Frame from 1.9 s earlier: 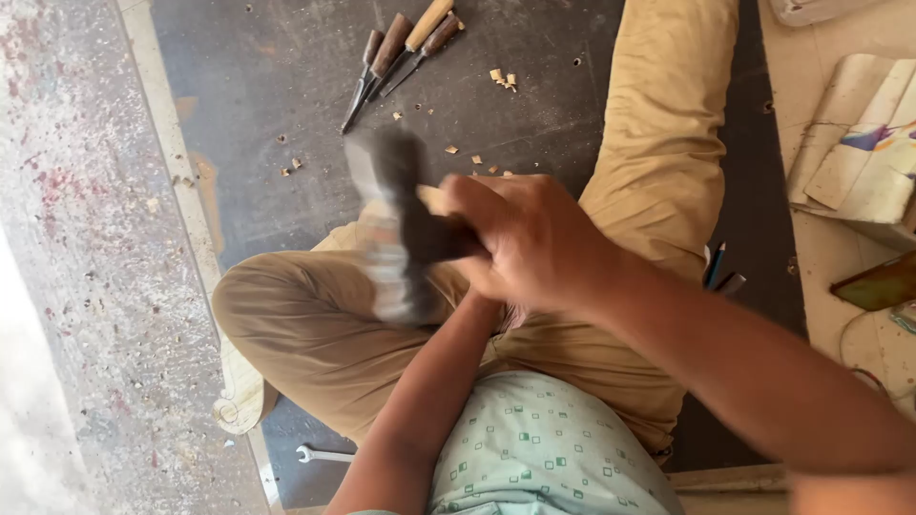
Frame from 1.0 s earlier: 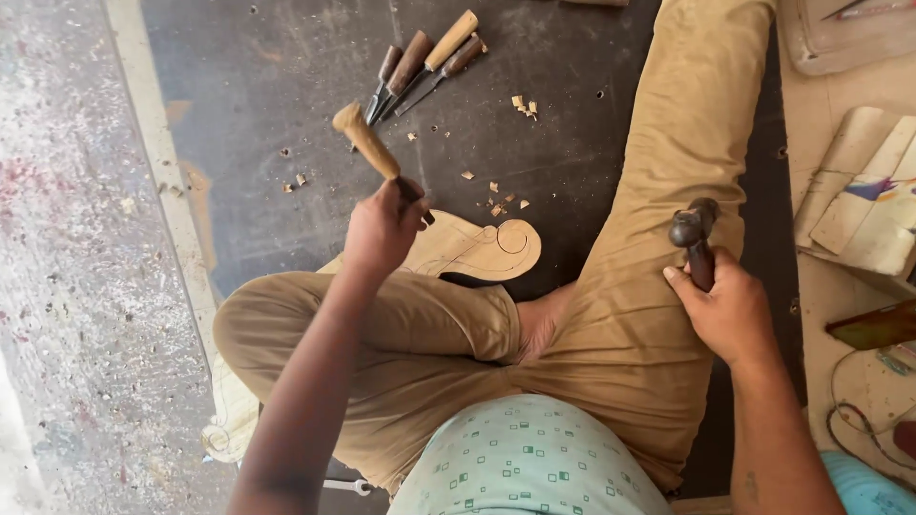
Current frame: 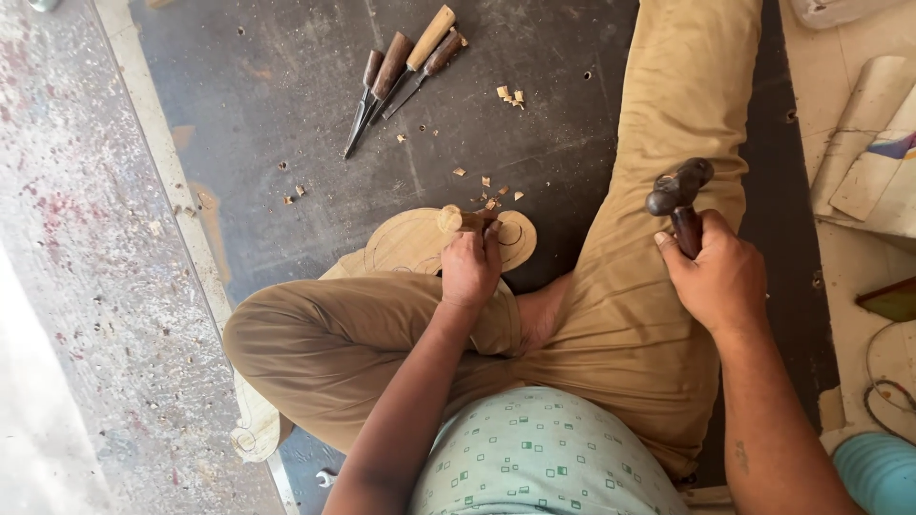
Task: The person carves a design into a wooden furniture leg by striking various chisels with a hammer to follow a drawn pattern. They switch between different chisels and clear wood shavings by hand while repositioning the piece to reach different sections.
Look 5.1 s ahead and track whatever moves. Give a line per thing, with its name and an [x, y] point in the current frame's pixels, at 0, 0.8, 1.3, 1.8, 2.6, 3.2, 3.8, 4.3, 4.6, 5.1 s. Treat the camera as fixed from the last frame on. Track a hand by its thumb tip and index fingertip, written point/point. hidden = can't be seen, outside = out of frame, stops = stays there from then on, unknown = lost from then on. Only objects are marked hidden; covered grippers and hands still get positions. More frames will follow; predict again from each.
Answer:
ball-peen hammer: [684, 215] [522, 230] [598, 200] [543, 184] [600, 248] [503, 240] [516, 238] [557, 255] [794, 421] [619, 269]
chisel with orange wooden handle and flared end: [467, 220] [471, 223] [473, 225] [473, 216] [502, 203] hidden hidden [550, 233] [560, 237] [539, 207]
left hand: [494, 225]/[493, 216] [497, 237]/[494, 222] [494, 231]/[502, 219] [502, 230]/[504, 224] [497, 229]/[508, 221] [511, 227]/[524, 218] [522, 233]/[530, 231] [531, 240]/[566, 236] [529, 243]/[567, 233] [520, 229]/[542, 214]
right hand: [657, 236]/[688, 248] [563, 253]/[569, 231] [560, 258]/[578, 234] [553, 231]/[579, 214] [519, 236]/[529, 224] [522, 250]/[540, 232] [548, 257]/[554, 230] [572, 286]/[586, 258] [639, 313]/[657, 327] [614, 297]/[635, 276]

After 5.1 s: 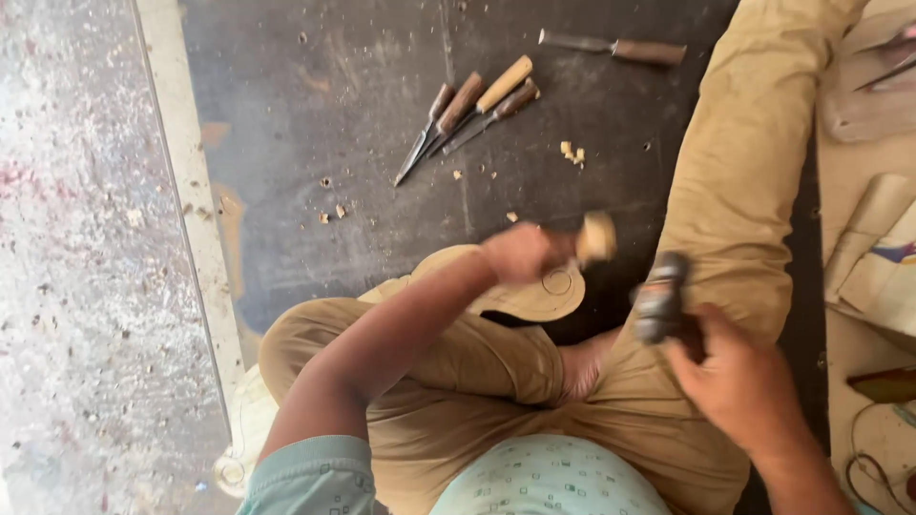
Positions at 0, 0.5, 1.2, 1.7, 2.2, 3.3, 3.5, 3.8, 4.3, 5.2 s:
ball-peen hammer: [673, 315] [737, 306] [738, 295] [746, 300] [752, 307] [726, 285] [811, 310] [736, 297] [737, 301] [773, 296]
chisel with orange wooden handle and flared end: [575, 243] [526, 126] stops
chisel with smooth pale wooden handle: [481, 107] [483, 102] [567, 183] [635, 242] [637, 245] [613, 265] [613, 264] [607, 322] [473, 227] [526, 222]
left hand: [558, 262]/[580, 250] [454, 146]/[456, 144] [544, 224]/[552, 216] [585, 254]/[592, 257] [585, 252]/[604, 259] [574, 251]/[605, 258] [572, 253]/[601, 260] [572, 295]/[580, 295] [503, 265]/[499, 251] [538, 259]/[533, 251]
right hand: [667, 341]/[686, 323] [710, 324]/[731, 330] [712, 309]/[736, 318] [717, 312]/[738, 321] [717, 319]/[734, 324] [705, 301]/[726, 293] [719, 304]/[742, 305] [712, 321]/[730, 312] [710, 319]/[729, 326] [718, 323]/[733, 317]

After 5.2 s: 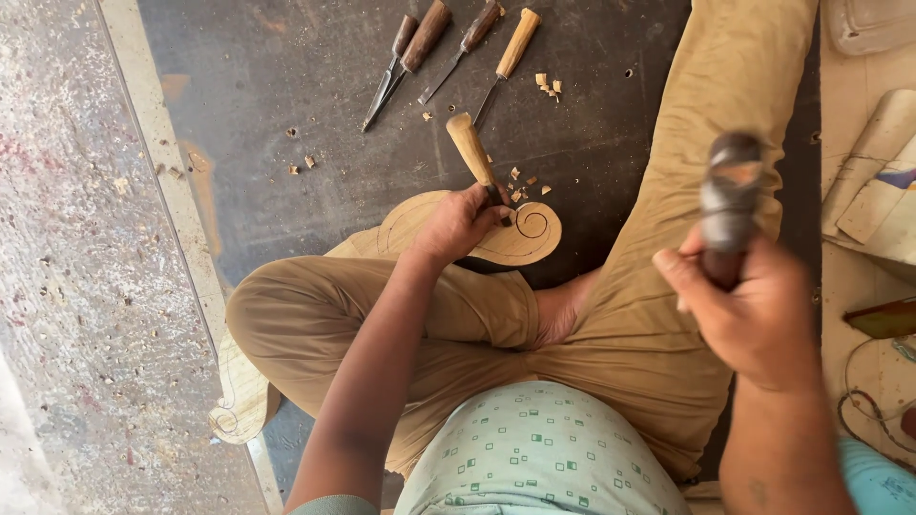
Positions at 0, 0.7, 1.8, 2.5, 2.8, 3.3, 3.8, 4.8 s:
ball-peen hammer: [727, 226] [546, 155] [547, 148] [509, 208] [703, 230] [710, 209] [710, 221] [713, 198]
chisel with orange wooden handle and flared end: [501, 74] [501, 74] [501, 74] [501, 74] [501, 74] [501, 74] [494, 152] [535, 182]
chisel with smooth pale wooden handle: [482, 169] [506, 199] [472, 201] [461, 223] [447, 106] [483, 71] [484, 84] [484, 84]
left hand: [505, 211]/[502, 203] [510, 224]/[509, 216] [504, 214]/[503, 209] [497, 223]/[492, 225] [448, 141]/[449, 130] [495, 105]/[482, 101] [513, 197]/[508, 185] [526, 205]/[524, 192]
right hand: [669, 259]/[685, 252] [538, 207]/[565, 182] [529, 208]/[541, 181] [552, 235]/[565, 211] [674, 257]/[702, 260] [679, 239]/[697, 246] [680, 247]/[702, 253] [665, 244]/[679, 235]

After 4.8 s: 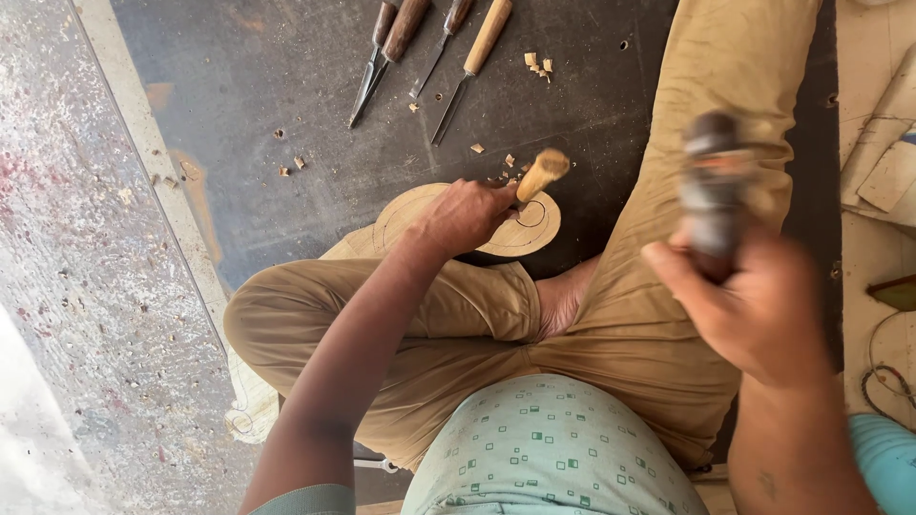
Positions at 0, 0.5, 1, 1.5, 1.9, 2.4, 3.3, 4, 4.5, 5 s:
ball-peen hammer: [713, 215] [605, 174] [615, 171] [624, 150] [624, 150] [624, 150] [623, 94] [742, 244] [720, 226] [713, 218]
chisel with orange wooden handle and flared end: [530, 183] [525, 192] [379, 164] [138, 392] [213, 426] [248, 395] [306, 246] [490, 186] [421, 104] [407, 94]
carved wooden furniture leg: [384, 236] [384, 236] [384, 236] [384, 236] [368, 289] [407, 265] [470, 235] stops
left hand: [519, 210]/[516, 196] [513, 215]/[519, 199] [400, 202]/[409, 193] [186, 394]/[186, 383] [243, 428]/[246, 414] [276, 404]/[280, 394] [357, 256]/[355, 240] [490, 226]/[487, 214] [409, 149]/[412, 142] [467, 125]/[452, 120]
right hand: [663, 259]/[677, 249] [587, 218]/[599, 187] [592, 191]/[614, 177] [535, 227]/[541, 191] [511, 288]/[503, 226] [575, 224]/[577, 173] [618, 116]/[641, 90] [688, 268]/[706, 266] [678, 249]/[693, 245] [679, 243]/[691, 237]

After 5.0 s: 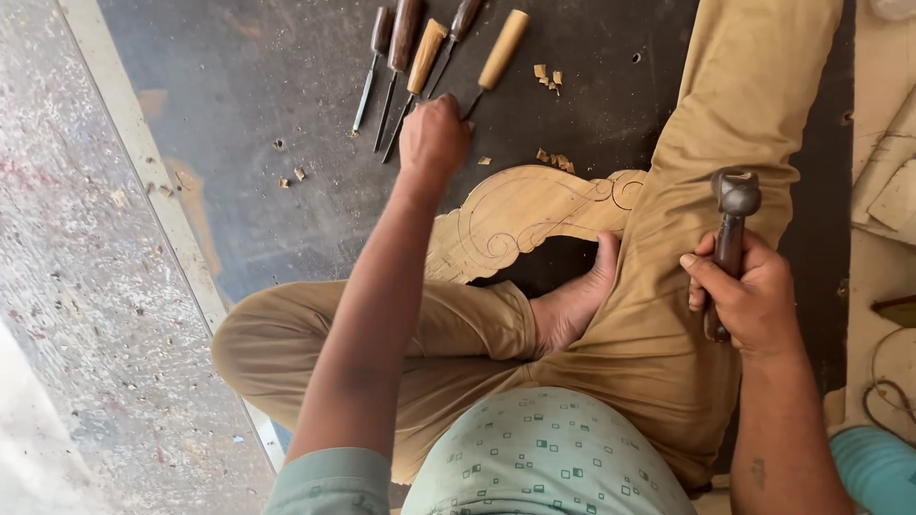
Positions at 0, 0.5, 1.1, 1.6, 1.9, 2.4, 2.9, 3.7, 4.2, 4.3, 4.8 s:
ball-peen hammer: [730, 240] [730, 245] [717, 245] [715, 248] [714, 250] [714, 251] [828, 413] [542, 250] [625, 260] [680, 264] [539, 261]
chisel with smooth pale wooden handle: [484, 86] [502, 180] [540, 212] [543, 220] [543, 219] [540, 219] [528, 239] [512, 239] [505, 216] [497, 214] [523, 249]
left hand: [473, 124]/[457, 119] [495, 224]/[500, 213] [496, 230]/[524, 214] [496, 234]/[528, 219] [494, 235]/[528, 219] [497, 238]/[528, 218] [483, 234]/[526, 221] [489, 243]/[513, 226] [491, 238]/[500, 227] [486, 242]/[489, 229] [487, 253]/[503, 241]
right hand: [690, 258]/[703, 252] [688, 259]/[704, 254] [680, 258]/[694, 252] [678, 262]/[692, 255] [678, 264]/[690, 256] [677, 266]/[690, 258] [793, 362]/[794, 371] [588, 270]/[612, 268] [598, 291]/[623, 274] [625, 285]/[653, 276] [550, 284]/[573, 259]

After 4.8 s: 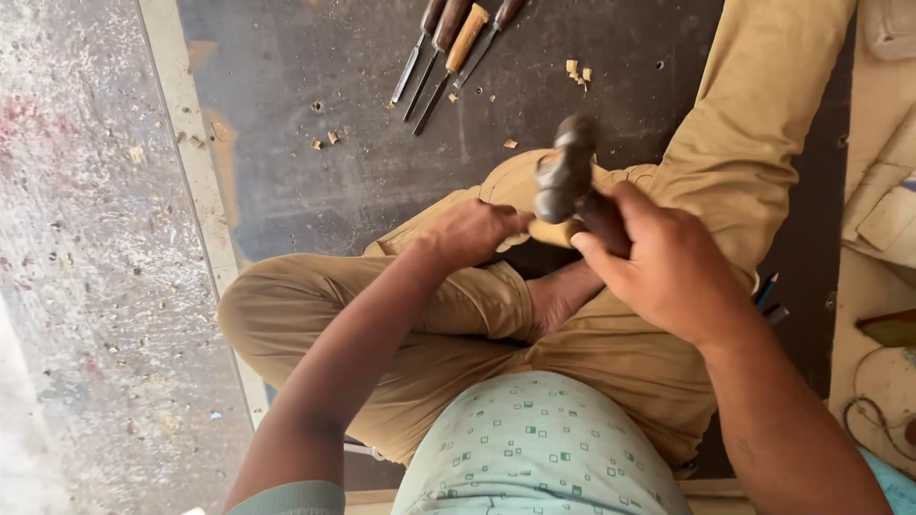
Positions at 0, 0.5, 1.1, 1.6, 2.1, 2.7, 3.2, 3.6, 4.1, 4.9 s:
ball-peen hammer: [584, 197] [566, 198] [660, 264] [723, 268] [716, 265] outside [630, 185] outside [668, 141] [716, 143]
chisel with smooth pale wooden handle: [541, 229] [516, 212] [570, 206] [570, 206] [570, 206] [571, 208] [567, 206] [580, 190] [576, 210] [579, 214]
carved wooden furniture leg: [487, 197] [487, 197] [487, 215] [530, 199] [543, 188] stops
left hand: [506, 230]/[522, 220] [507, 227]/[515, 215] [482, 162]/[470, 175] [532, 157]/[517, 169] [537, 205]/[552, 174] [546, 214]/[562, 214] [549, 223]/[552, 215] [556, 219]/[565, 216] stops
right hand: [580, 239]/[604, 216] [587, 237]/[607, 217] [629, 282]/[645, 280] [669, 288]/[687, 284] [670, 288]/[688, 289] [830, 280]/[849, 285] [640, 226]/[657, 208] [819, 237]/[830, 254] [659, 189]/[680, 178] [665, 186]/[694, 171]

